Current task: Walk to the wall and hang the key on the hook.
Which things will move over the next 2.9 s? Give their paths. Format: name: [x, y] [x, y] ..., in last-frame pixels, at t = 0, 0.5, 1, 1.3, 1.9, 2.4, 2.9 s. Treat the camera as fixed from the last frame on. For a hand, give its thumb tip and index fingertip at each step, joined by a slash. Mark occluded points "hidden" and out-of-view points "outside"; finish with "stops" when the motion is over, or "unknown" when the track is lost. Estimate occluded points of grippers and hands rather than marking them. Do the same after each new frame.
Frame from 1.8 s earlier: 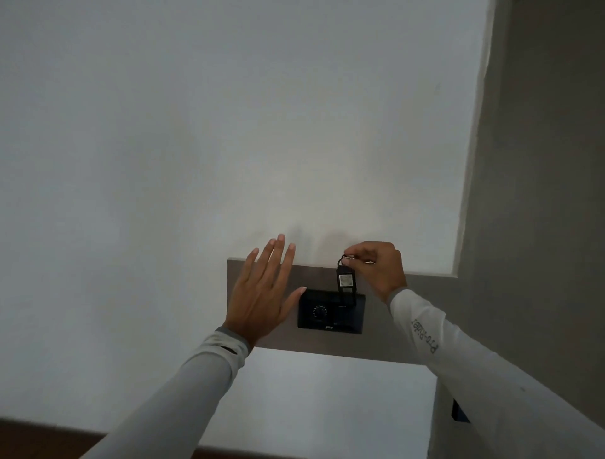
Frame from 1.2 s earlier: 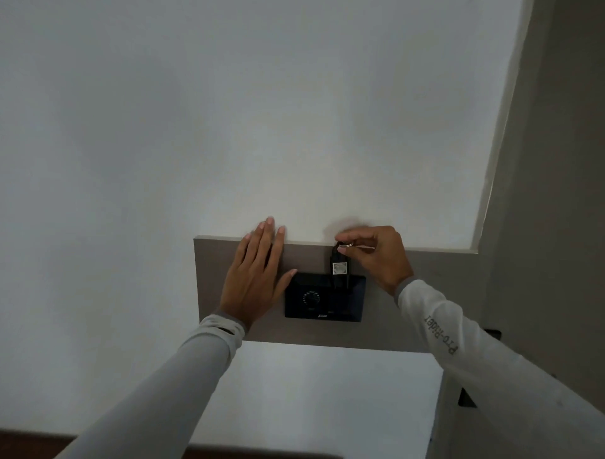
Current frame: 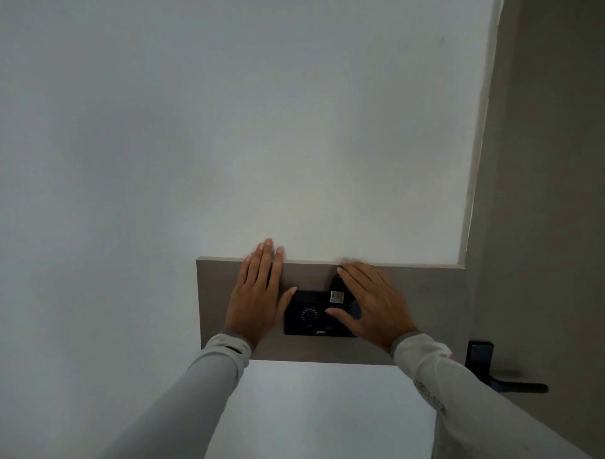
right hand: [330, 305]/[344, 272] [350, 291]/[347, 274] [326, 276]/[334, 269] [332, 275]/[334, 266] [325, 272]/[327, 267] [339, 277]/[335, 275] [345, 302]/[334, 283]

